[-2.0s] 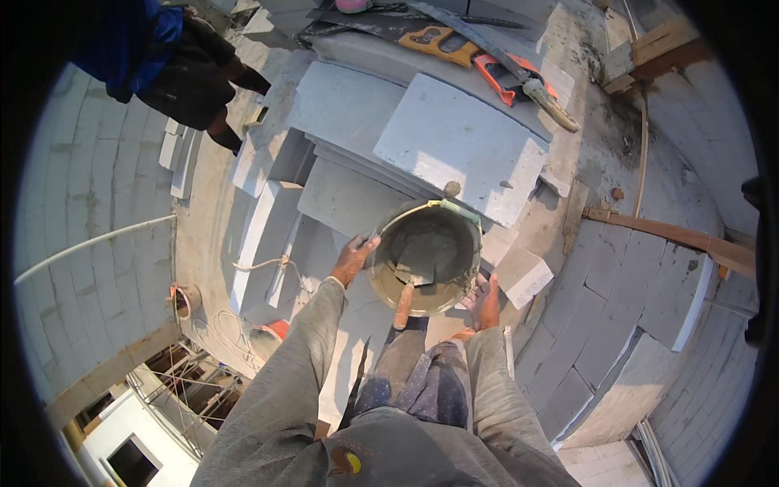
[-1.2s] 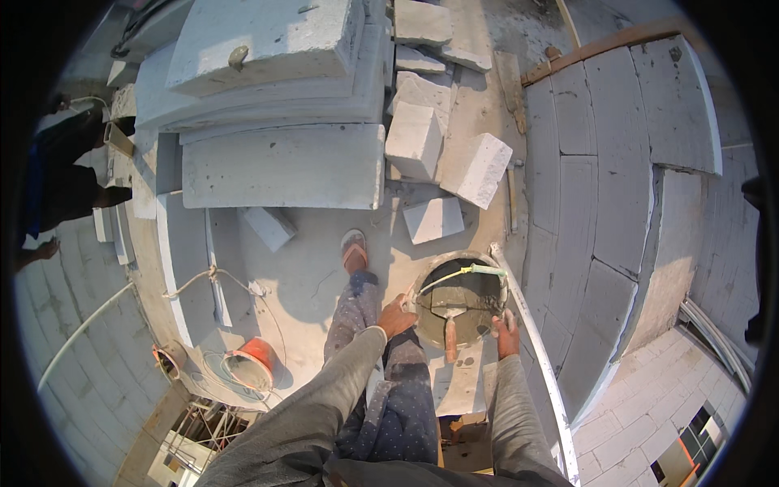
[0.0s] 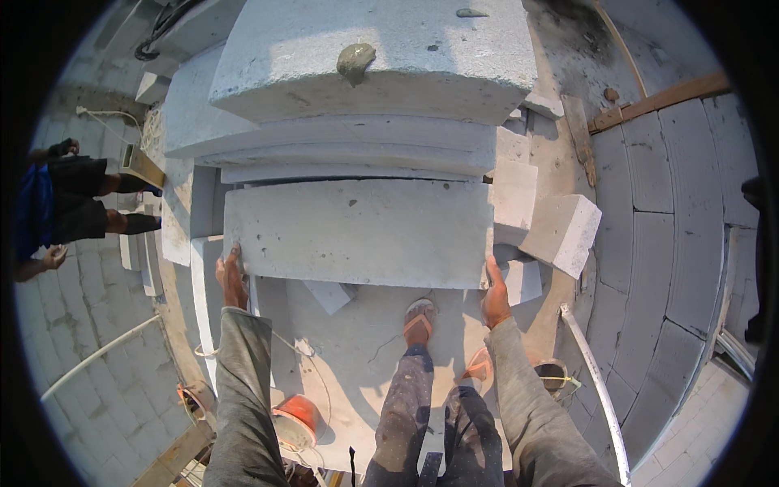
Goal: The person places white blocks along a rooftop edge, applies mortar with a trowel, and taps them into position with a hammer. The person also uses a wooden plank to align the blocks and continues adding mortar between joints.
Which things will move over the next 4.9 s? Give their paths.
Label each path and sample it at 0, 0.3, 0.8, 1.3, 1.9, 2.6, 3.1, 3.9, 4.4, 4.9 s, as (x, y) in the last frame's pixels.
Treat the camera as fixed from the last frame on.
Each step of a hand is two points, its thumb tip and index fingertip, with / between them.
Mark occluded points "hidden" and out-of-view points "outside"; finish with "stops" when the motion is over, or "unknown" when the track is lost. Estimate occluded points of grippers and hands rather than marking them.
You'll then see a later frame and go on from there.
long white block: (358, 233) (372, 266) (374, 249) (410, 322) (605, 391) (721, 367) (674, 353) (666, 333) (664, 322) (658, 315)
left hand: (234, 250)/(233, 250) (219, 236)/(214, 244) (220, 244)/(212, 246) (330, 368)/(368, 367) (609, 482)/(612, 446) unknown
right hand: (496, 260)/(482, 251) (520, 237)/(507, 265) (352, 298)/(327, 216) (390, 391)/(370, 320) unknown

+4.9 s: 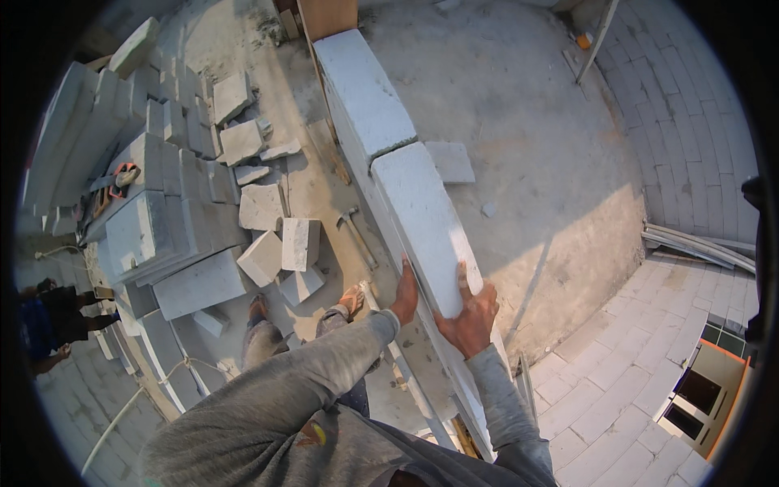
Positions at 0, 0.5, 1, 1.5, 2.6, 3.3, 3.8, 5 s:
long white block: (438, 262) (433, 257) (434, 266) (440, 262) (429, 250) (438, 258) (436, 261) (452, 299)
left hand: (404, 256)/(413, 259) (407, 260)/(423, 264) (417, 258)/(430, 265) (381, 239)/(384, 252) (404, 260)/(417, 267) (375, 160)/(435, 156) (372, 153)/(430, 153) (385, 216)/(439, 218)
right hand: (440, 312)/(463, 262) (455, 319)/(486, 281) (447, 317)/(476, 281) (441, 325)/(490, 280) (443, 320)/(474, 262) (450, 355)/(483, 310) (452, 354)/(483, 309) (495, 365)/(506, 367)

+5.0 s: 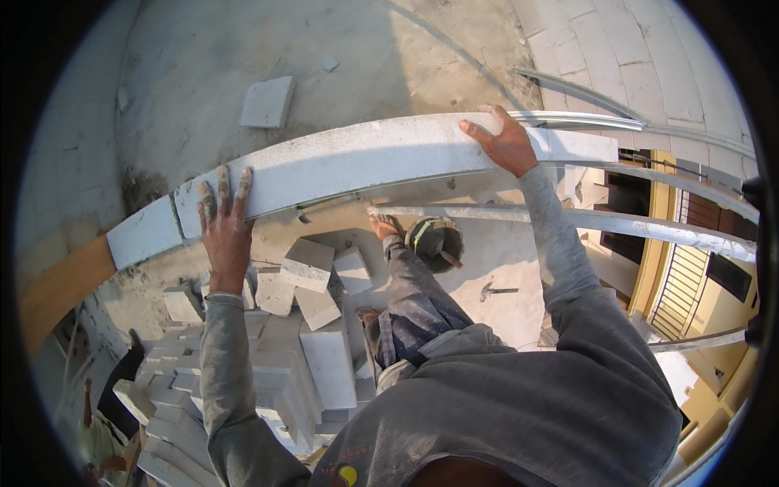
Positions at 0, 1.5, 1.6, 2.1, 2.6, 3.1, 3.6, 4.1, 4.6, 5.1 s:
long white block: (347, 164) (373, 142) (367, 150) (354, 161) (349, 160) (336, 168) (328, 167) (343, 162) (345, 166) (343, 168)
claw hammer with wooden handle: (324, 207) (322, 225) (346, 239) (506, 232) (520, 193) (485, 257) (400, 179) (484, 258) (523, 198) (528, 228)
left hand: (249, 220)/(247, 173) (277, 202)/(280, 165) (287, 203)/(286, 161) (359, 180)/(376, 141) (356, 182)/(375, 145) (253, 194)/(228, 218) (227, 196)/(200, 207) (286, 189)/(234, 182) (375, 185)/(359, 144) (366, 191)/(351, 150)
right hand: (462, 127)/(481, 110) (338, 245)/(344, 240) (357, 265)/(366, 261) (508, 253)/(506, 240) (525, 195)/(519, 180) (504, 286)/(507, 271) (421, 225)/(429, 209) (493, 283)/(498, 285) (522, 195)/(513, 204) (525, 246)/(523, 250)

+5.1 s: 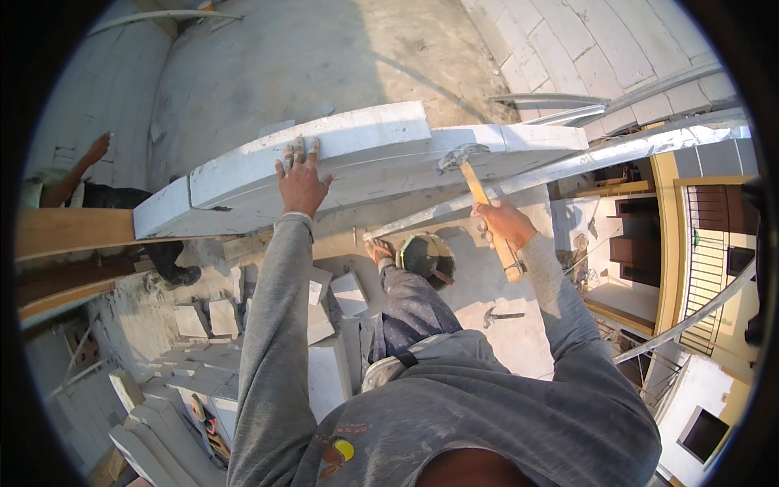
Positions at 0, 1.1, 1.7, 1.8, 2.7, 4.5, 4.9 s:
mortar bucket: (425, 261) (425, 261) (425, 261) (425, 261) (425, 261) (533, 255) (531, 263)
trowel with wooden handle: (436, 272) (436, 272) (436, 272) (436, 272) (436, 272) (573, 238) (494, 150)
claw hammer with wooden handle: (482, 201) (494, 168) (478, 170) (475, 175) (499, 245) hidden hidden
left hand: (330, 177)/(315, 143) (431, 260)/(415, 241) (428, 157)/(422, 154) (427, 158)/(421, 155) (424, 285)/(399, 295) (525, 289)/(504, 279) (533, 298)/(510, 295)
right hand: (473, 209)/(476, 217) (501, 176)/(503, 177) (468, 164)/(467, 166) (464, 161)/(464, 164) (513, 263)/(512, 253) (591, 235)/(593, 239) (520, 160)/(513, 157)

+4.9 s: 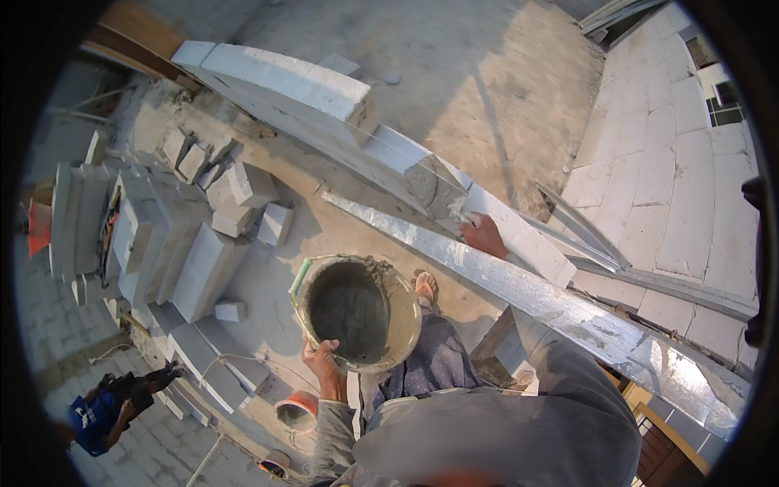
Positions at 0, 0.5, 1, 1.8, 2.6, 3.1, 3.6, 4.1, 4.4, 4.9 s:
mortar bucket: (357, 313) (355, 316) (382, 312) (388, 323) (386, 334) (400, 311) (422, 336) (415, 333) (421, 337) (396, 343)
trowel with wooden handle: (443, 197) (448, 190) (506, 291) (401, 340) (491, 292) (531, 268) (478, 307) (417, 346) (426, 353) (525, 268)
left hand: (334, 344)/(321, 321) (336, 351)/(318, 330) (354, 337)/(347, 318) (354, 341)/(353, 323) (358, 357)/(348, 339) (376, 334)/(370, 317) (409, 347)/(408, 332) (394, 343)/(393, 332) (386, 343)/(385, 326) (357, 354)/(348, 330)
right hand: (461, 228)/(462, 221) (462, 215)/(464, 203) (503, 303)/(509, 298) (430, 360)/(429, 365) (515, 260)/(521, 253) (525, 300)/(533, 294) (430, 344)/(440, 336) (422, 358)/(433, 352) (444, 373)/(444, 375) (526, 300)/(532, 293)

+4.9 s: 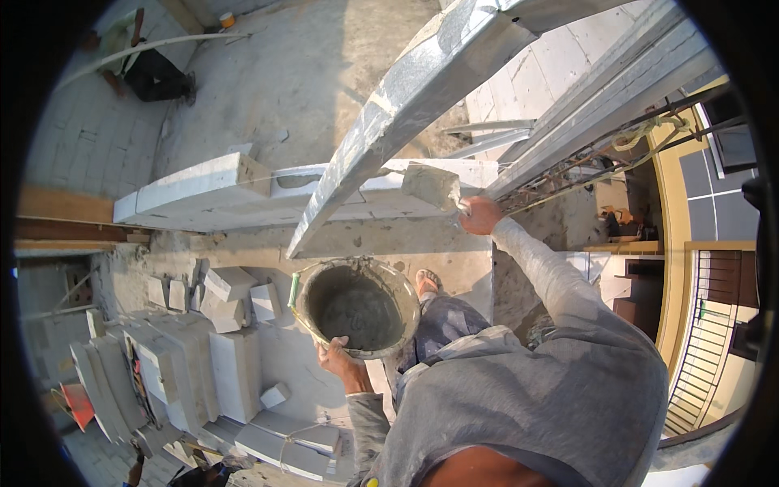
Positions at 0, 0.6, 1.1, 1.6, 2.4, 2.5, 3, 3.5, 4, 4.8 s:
mortar bucket: (358, 308) (335, 335) (316, 359) (318, 356) (329, 328) (334, 323) (354, 302) (358, 295) (343, 317) (335, 327)
trowel with wooden handle: (438, 190) (437, 186) (342, 189) (375, 179) (459, 204) (461, 218) (387, 301) (377, 300) (422, 168) (435, 189)
left hand: (343, 340)/(327, 325) (324, 370)/(306, 357) (312, 393)/(296, 385) (309, 391)/(296, 383) (315, 363)/(299, 347) (319, 357)/(304, 341) (341, 331)/(339, 324) (338, 329)/(328, 316) (331, 353)/(312, 334) (319, 365)/(306, 350)
right hand: (463, 214)/(466, 206) (436, 208)/(436, 216) (358, 202)/(356, 212) (383, 202)/(392, 202) (455, 219)/(452, 227) (458, 238)/(455, 247) (405, 324)/(406, 316) (414, 308)/(416, 318) (452, 184)/(450, 179) (427, 204)/(434, 213)

